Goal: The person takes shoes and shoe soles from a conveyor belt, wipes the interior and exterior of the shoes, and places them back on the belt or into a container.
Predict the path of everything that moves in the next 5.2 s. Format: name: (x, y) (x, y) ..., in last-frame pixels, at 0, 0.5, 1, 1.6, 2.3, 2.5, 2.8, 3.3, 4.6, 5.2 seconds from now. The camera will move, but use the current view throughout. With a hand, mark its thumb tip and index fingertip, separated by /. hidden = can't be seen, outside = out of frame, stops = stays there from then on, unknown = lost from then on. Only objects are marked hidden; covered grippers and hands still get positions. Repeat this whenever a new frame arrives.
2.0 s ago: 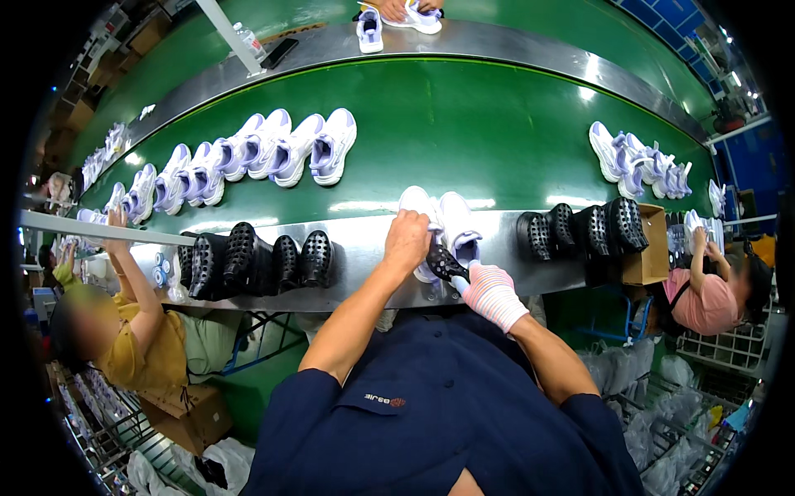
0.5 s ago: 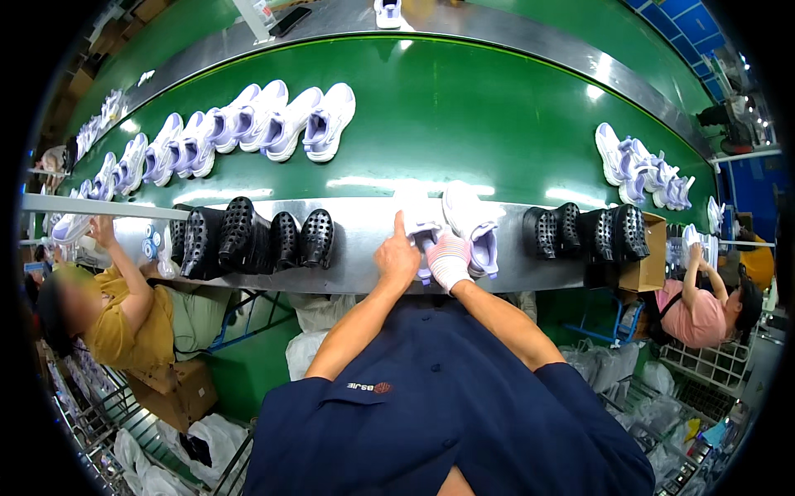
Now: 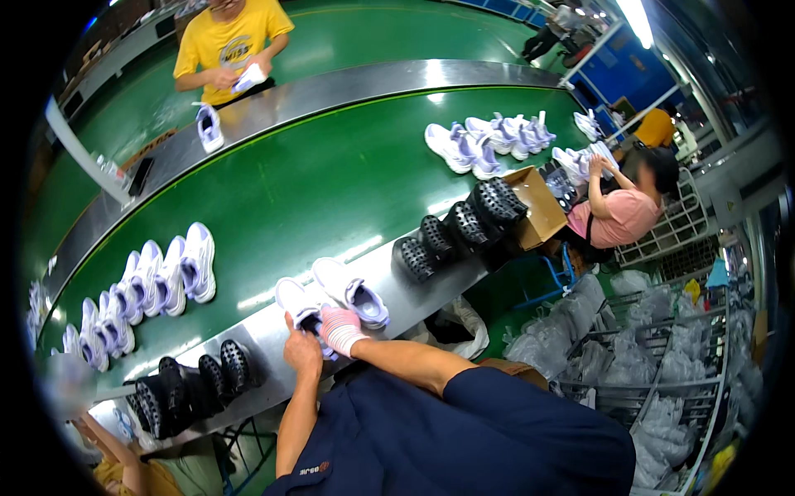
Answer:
white and lavender sneaker: (302, 311) (306, 317) (283, 295) (241, 258) stops
white and lavender sneaker: (350, 291) (350, 291) (318, 287) (268, 240) stops
white and lavender sneaker: (448, 148) (448, 148) (448, 148) (448, 148) (440, 154) (430, 151) (371, 169) (320, 312) (307, 317) (307, 317)
white and lavender sneaker: (479, 155) (479, 155) (479, 155) (473, 150) (453, 146) (453, 151) (405, 165) (335, 282) (316, 272) (338, 265)
black perforated shoe insert: (311, 322) (311, 329) (289, 300) hidden hidden hidden hidden hidden hidden hidden
black perforated shoe insert: hidden hidden hidden hidden hidden hidden hidden hidden (364, 300) (362, 280)
left hand: (308, 332)/(284, 312) (341, 362)/(334, 339) (328, 325)/(318, 312) (283, 309)/(278, 296) (327, 350)/(323, 343) (330, 335)/(325, 326) (346, 263)/(334, 248) (323, 333)/(303, 314) (348, 277)/(348, 265) (351, 277)/(353, 271)
right hand: (316, 323)/(326, 318) (385, 311)/(392, 305) (358, 319)/(362, 311) (475, 173)/(476, 170) (462, 157)/(461, 157) (446, 151)/(449, 151) (392, 162)/(396, 164) (355, 313)/(355, 308) (380, 306)/(387, 318) (361, 300)/(367, 291)

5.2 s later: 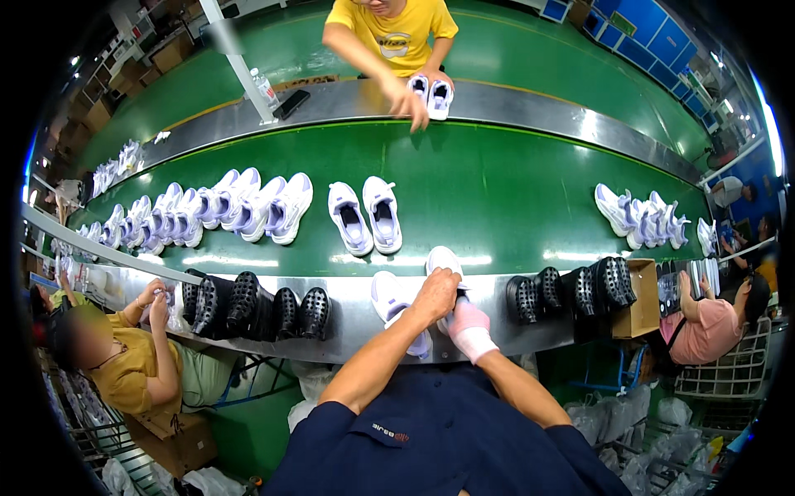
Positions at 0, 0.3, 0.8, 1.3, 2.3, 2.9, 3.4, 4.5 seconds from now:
white and lavender sneaker: (394, 306) (394, 306) (394, 306) (414, 300) (388, 279) (411, 296) stops
white and lavender sneaker: (445, 273) (451, 288) (450, 282) (456, 305) (473, 198) stops
black perforated shoe insert: hidden hidden hidden hidden (390, 310) (418, 344) (431, 320) hidden
left hand: (450, 289)/(455, 285) (444, 307)/(435, 267) (446, 303)/(425, 275) (421, 330)/(409, 320) (381, 345)/(366, 329) (405, 305)/(408, 308) (415, 307)/(423, 288) (408, 316)/(393, 290)
right hand: (449, 314)/(457, 308) (457, 313)/(472, 299) (456, 302)/(466, 298) (459, 320)/(462, 310) (394, 331)/(387, 332) (418, 364)/(442, 353) (438, 336)/(449, 334) (427, 311)/(434, 310)

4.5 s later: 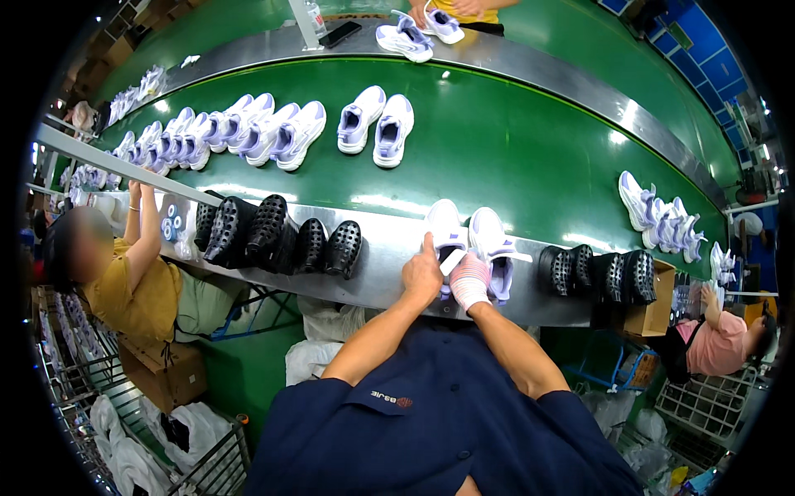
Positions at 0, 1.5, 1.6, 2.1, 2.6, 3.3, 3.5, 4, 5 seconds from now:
white and lavender sneaker: (446, 242) (493, 154) (493, 154) (493, 154) (493, 154) (493, 154) (493, 154) (472, 157) (413, 169)
white and lavender sneaker: (492, 252) (492, 252) (492, 252) (492, 252) (492, 252) (492, 252) (492, 252) (516, 168) (449, 173)
white and lavender sneaker: (360, 119) (360, 119) (360, 119) (360, 119) (342, 120) (332, 128) (310, 135) stops
white and lavender sneaker: (393, 130) (386, 123) (387, 125) (381, 132) (374, 136) (364, 133) (340, 131) stops
left hand: (435, 265)/(424, 235) (384, 135)/(379, 144) (383, 140)/(376, 146) (371, 147)/(365, 139) (322, 153)/(322, 148) (367, 173)/(358, 160) (472, 222)/(483, 196) (486, 199)/(475, 187) (432, 278)/(430, 268)
right hand: (456, 263)/(462, 263) (388, 158)/(396, 164) (388, 160)/(393, 164) (382, 157)/(388, 163) (407, 190)/(411, 201) (491, 265)/(488, 275) (490, 281)/(488, 287) (512, 320)/(508, 324) (631, 222)/(633, 224)

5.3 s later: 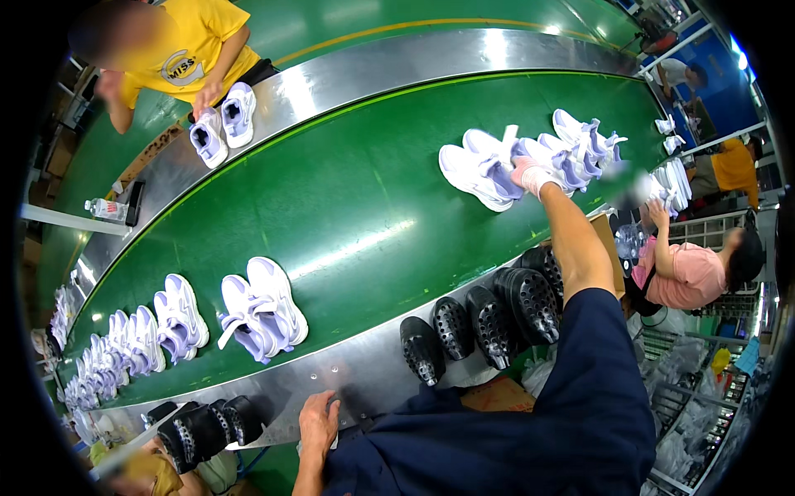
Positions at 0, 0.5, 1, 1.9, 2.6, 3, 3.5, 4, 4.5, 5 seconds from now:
white and lavender sneaker: (475, 177) (359, 244) (294, 393) (300, 415) (294, 407) stops
white and lavender sneaker: (497, 159) (425, 216) (323, 383) (335, 409) (335, 409) (335, 409) (336, 396) (349, 380) (352, 362) (351, 370)
black perforated shoe insert: hidden hidden (457, 319) (457, 319) (457, 318) (410, 396) (370, 422) (366, 372) hidden hidden
left hand: (335, 406)/(331, 397) (331, 368)/(314, 348) (308, 400)/(298, 387) (311, 420)/(308, 413) (330, 420)/(328, 414) (343, 430)/(329, 405) (338, 393)/(319, 371) (350, 382)/(341, 357) (352, 394)/(337, 371) (299, 420)/(284, 410)
right hand: (512, 175)/(512, 171) (401, 208)/(409, 201) (334, 402)/(338, 394) (462, 346)/(480, 346) (457, 341)/(476, 341) (424, 420)/(442, 405) (378, 434)/(399, 423) (375, 389)/(385, 374) (377, 366)/(385, 357) (379, 380)/(395, 370)

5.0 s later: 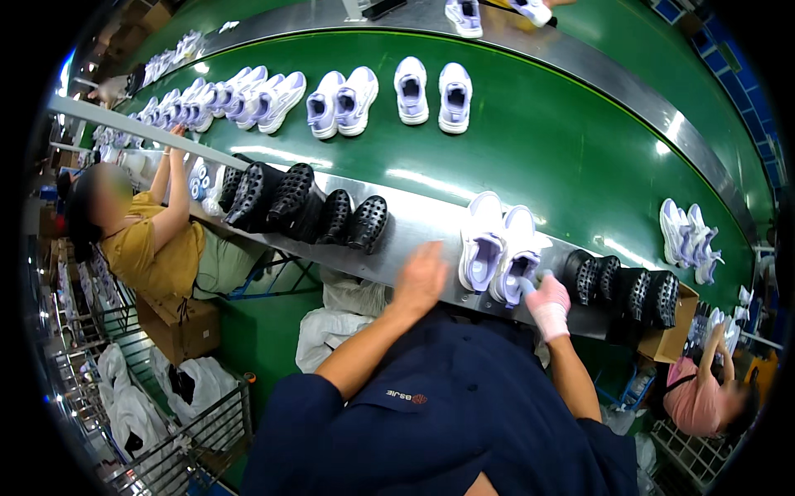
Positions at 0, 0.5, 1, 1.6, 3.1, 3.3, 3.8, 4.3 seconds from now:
white and lavender sneaker: (481, 241) (481, 241) (481, 241) (492, 232) (486, 237) (491, 239) (490, 239) (481, 192)
white and lavender sneaker: (517, 254) (517, 254) (517, 254) (517, 254) (517, 254) (517, 254) (517, 254) (510, 212)
black perforated shoe insert: (334, 216) (335, 214) (454, 291) (494, 281) hidden hidden hidden hidden
left hand: (439, 262)/(435, 241) (341, 245)/(325, 234) (462, 259)/(464, 241) (488, 245)/(483, 225) (458, 251)/(465, 230) (464, 252)/(467, 234) (469, 289)/(489, 275) (480, 246)/(485, 229)
right hand: (526, 281)/(540, 283) (502, 285)/(508, 282) (458, 292)/(446, 283) (497, 300)/(514, 309) (482, 251)/(487, 239) (479, 263)/(473, 250) (539, 275)/(553, 272) (533, 283)/(537, 271)

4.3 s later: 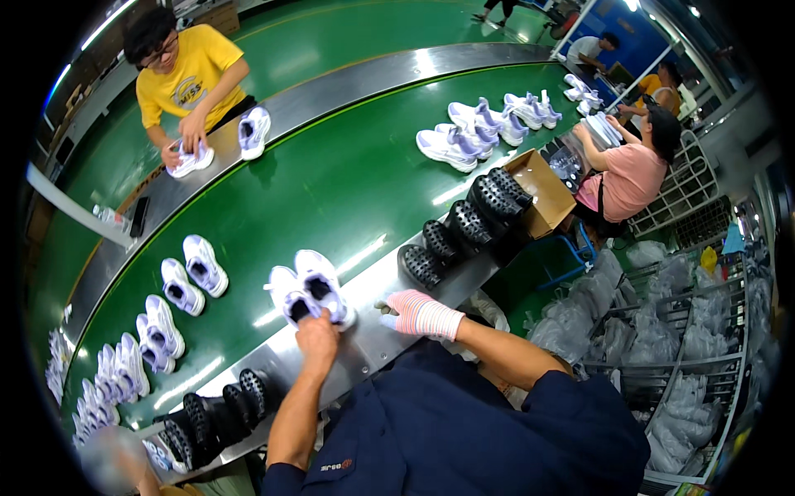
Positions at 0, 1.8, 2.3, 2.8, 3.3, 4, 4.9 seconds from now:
white and lavender sneaker: (293, 298) (253, 270) stops
white and lavender sneaker: (324, 288) (279, 247) stops
white and lavender sneaker: (446, 149) (318, 346) (328, 354) (313, 355) (313, 355) (313, 355) (316, 333)
white and lavender sneaker: (467, 140) (333, 323) (363, 323) (363, 323) (334, 325) (358, 305) (357, 306)
black perforated shoe insert: (440, 239) (440, 239) (445, 241) (392, 339) (378, 346) (379, 304) hidden
left hand: (334, 329)/(325, 316) (316, 349)/(298, 336) (324, 352)/(320, 342) (385, 341)/(366, 305) (331, 324)/(305, 302) (374, 322)/(338, 293) (346, 346)/(322, 340)
right hand: (382, 319)/(379, 305) (344, 338)/(347, 333) (446, 261)/(456, 255) (418, 349)/(415, 324) (392, 359)/(412, 350) (390, 310)/(395, 295) (373, 314)/(386, 305)

